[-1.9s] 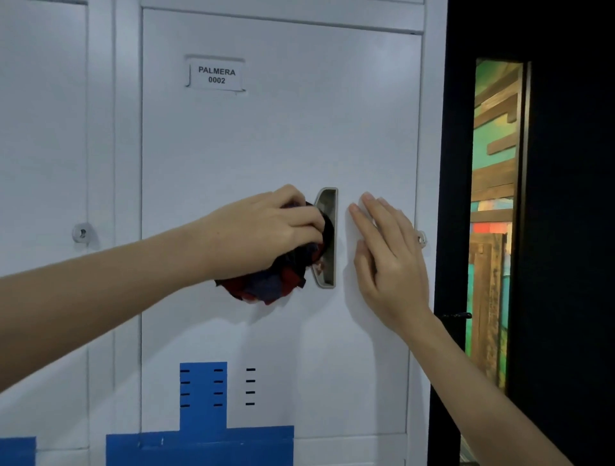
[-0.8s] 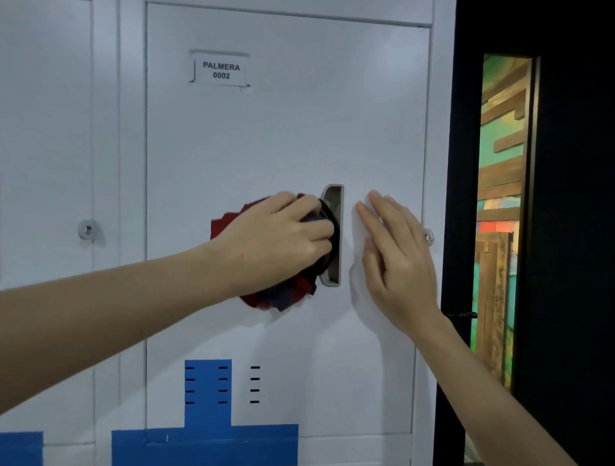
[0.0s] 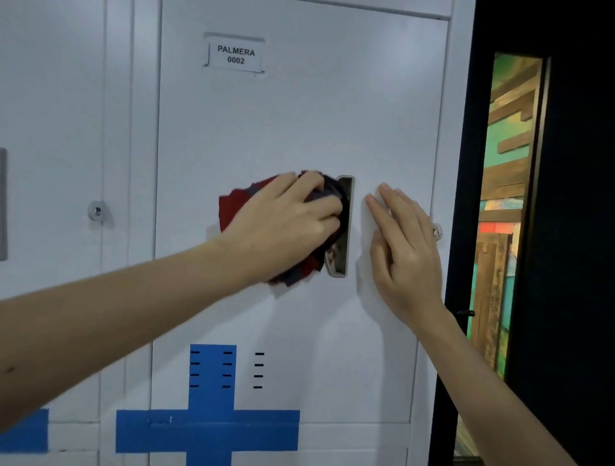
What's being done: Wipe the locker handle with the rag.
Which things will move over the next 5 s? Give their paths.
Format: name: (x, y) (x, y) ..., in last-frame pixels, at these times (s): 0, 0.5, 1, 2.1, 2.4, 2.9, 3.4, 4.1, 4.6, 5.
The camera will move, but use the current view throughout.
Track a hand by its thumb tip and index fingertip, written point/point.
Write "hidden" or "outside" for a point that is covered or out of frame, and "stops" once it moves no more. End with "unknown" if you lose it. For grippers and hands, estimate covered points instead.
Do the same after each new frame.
red and dark blue rag: (283, 226) (285, 249) (287, 231) (285, 230) (287, 249) (288, 242) (303, 300) (359, 287) (360, 247) (347, 249)
left hand: (313, 225)/(316, 231) (307, 239)/(317, 243) (308, 221)/(316, 227) (308, 221)/(314, 227) (310, 243)/(313, 249) (312, 241)/(316, 245) (300, 278)/(325, 270) (327, 254)/(319, 217) (319, 257)/(333, 230) (305, 266)/(312, 236)
right hand: (384, 227)/(376, 193) (384, 227)/(377, 194) (382, 226)/(376, 192) (383, 227)/(376, 194) (383, 227)/(376, 194) (385, 227)/(376, 193) (382, 226)/(373, 192) (422, 242)/(405, 228) (389, 221)/(371, 211) (339, 262)/(346, 215)

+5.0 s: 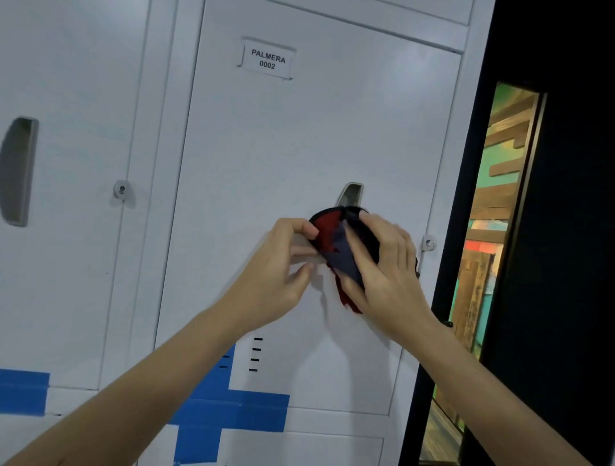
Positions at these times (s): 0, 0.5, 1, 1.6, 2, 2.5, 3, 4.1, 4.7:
red and dark blue rag: (350, 250) (346, 251) (353, 237) (358, 229) (358, 269) (360, 246) (363, 265) (365, 283) (360, 301)
left hand: (310, 261)/(321, 234) (329, 267)/(308, 190) (330, 269)/(306, 195) (329, 272)/(306, 196) (325, 283)/(311, 205) (327, 279)/(310, 201) stops
right hand: (341, 260)/(352, 219) (355, 251)/(336, 230) (346, 244)/(345, 231) (350, 225)/(349, 217) (342, 260)/(342, 254) (351, 231)/(346, 223) (348, 252)/(348, 254) (347, 268)/(352, 265) (342, 269)/(340, 270)

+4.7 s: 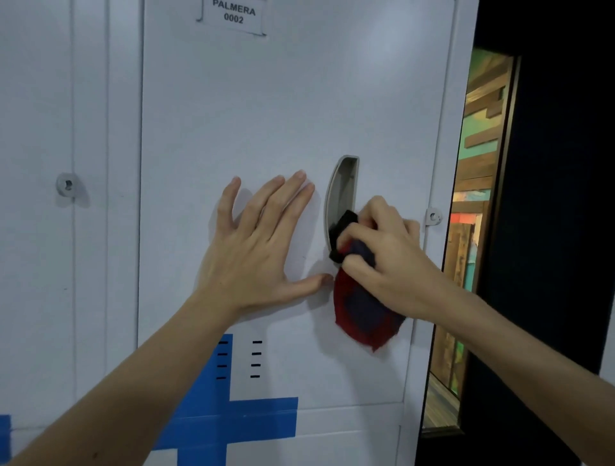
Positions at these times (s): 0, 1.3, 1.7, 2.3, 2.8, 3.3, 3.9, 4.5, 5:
red and dark blue rag: (367, 286) (372, 282) (392, 258) (356, 230) (361, 216) (366, 280) (390, 166) (363, 211) (349, 211)
left hand: (326, 264)/(297, 180) (308, 251)/(297, 179) (307, 252)/(296, 179) (307, 250)/(296, 179) (306, 250)/(296, 178) (305, 247)/(294, 180) (311, 251)/(296, 183) (309, 251)/(295, 181) (301, 241)/(289, 173)
right hand: (345, 254)/(341, 255) (344, 257)/(356, 254) (376, 213)/(375, 197) (352, 215)/(350, 190) (346, 188)/(336, 182) (345, 249)/(358, 255) (383, 166)/(378, 183) (368, 213)/(360, 214) (354, 198)/(344, 162)

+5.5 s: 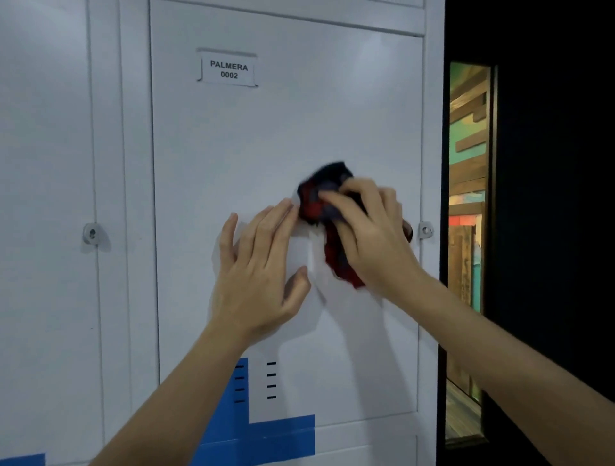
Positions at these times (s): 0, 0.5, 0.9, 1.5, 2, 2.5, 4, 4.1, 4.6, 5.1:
red and dark blue rag: (338, 217) (341, 217) (349, 260) (328, 242) (332, 266) (348, 294) (354, 212) (348, 228) (363, 216) (354, 305)
left hand: (300, 261)/(287, 203) (292, 265)/(286, 205) (295, 260)/(286, 205) (277, 258)/(279, 202) (281, 256)/(280, 204) (283, 254)/(280, 203) (302, 253)/(286, 202) stops
right hand: (339, 213)/(328, 194) (343, 212)/(329, 195) (362, 254)/(350, 229) (331, 229)/(325, 210) (334, 251)/(321, 234) (345, 280)/(324, 267) (352, 205)/(340, 186) (343, 222)/(330, 205) (366, 208)/(350, 185) (364, 289)/(352, 278)

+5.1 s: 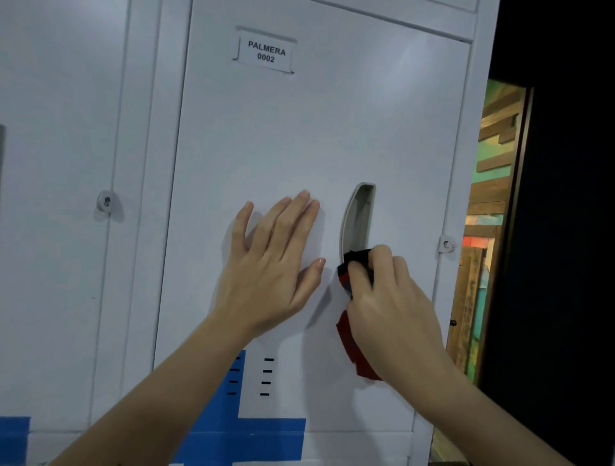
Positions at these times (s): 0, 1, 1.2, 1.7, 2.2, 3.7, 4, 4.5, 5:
red and dark blue rag: (361, 312) (349, 237) (340, 248) (342, 228) (379, 213) (387, 269) (400, 302) (393, 239) (405, 190)
left hand: (316, 250)/(303, 198) (308, 245)/(298, 197) (300, 246)/(295, 197) stops
right hand: (373, 296)/(362, 284) (358, 215)/(360, 186) (342, 243)/(338, 218) (345, 223)/(341, 198) (382, 205)/(374, 183) (375, 280)/(372, 275) (358, 259)/(347, 260) (380, 240)/(358, 247) (378, 208)/(377, 230)

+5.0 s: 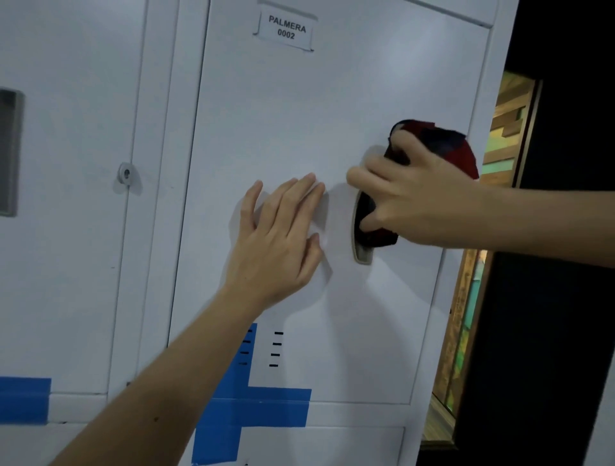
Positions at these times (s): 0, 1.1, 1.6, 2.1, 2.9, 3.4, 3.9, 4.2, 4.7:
red and dark blue rag: (418, 173) (372, 299) (352, 226) (352, 223) (348, 226) (339, 216) (352, 221) (359, 222) (351, 245)
right hand: (391, 189)/(388, 212) (361, 251)/(353, 251) (372, 168)/(362, 183) (374, 171)/(365, 185) (364, 181)/(364, 198) (372, 172)/(369, 174) (380, 174)/(380, 168) (382, 176)/(380, 166) (376, 186)/(371, 173)

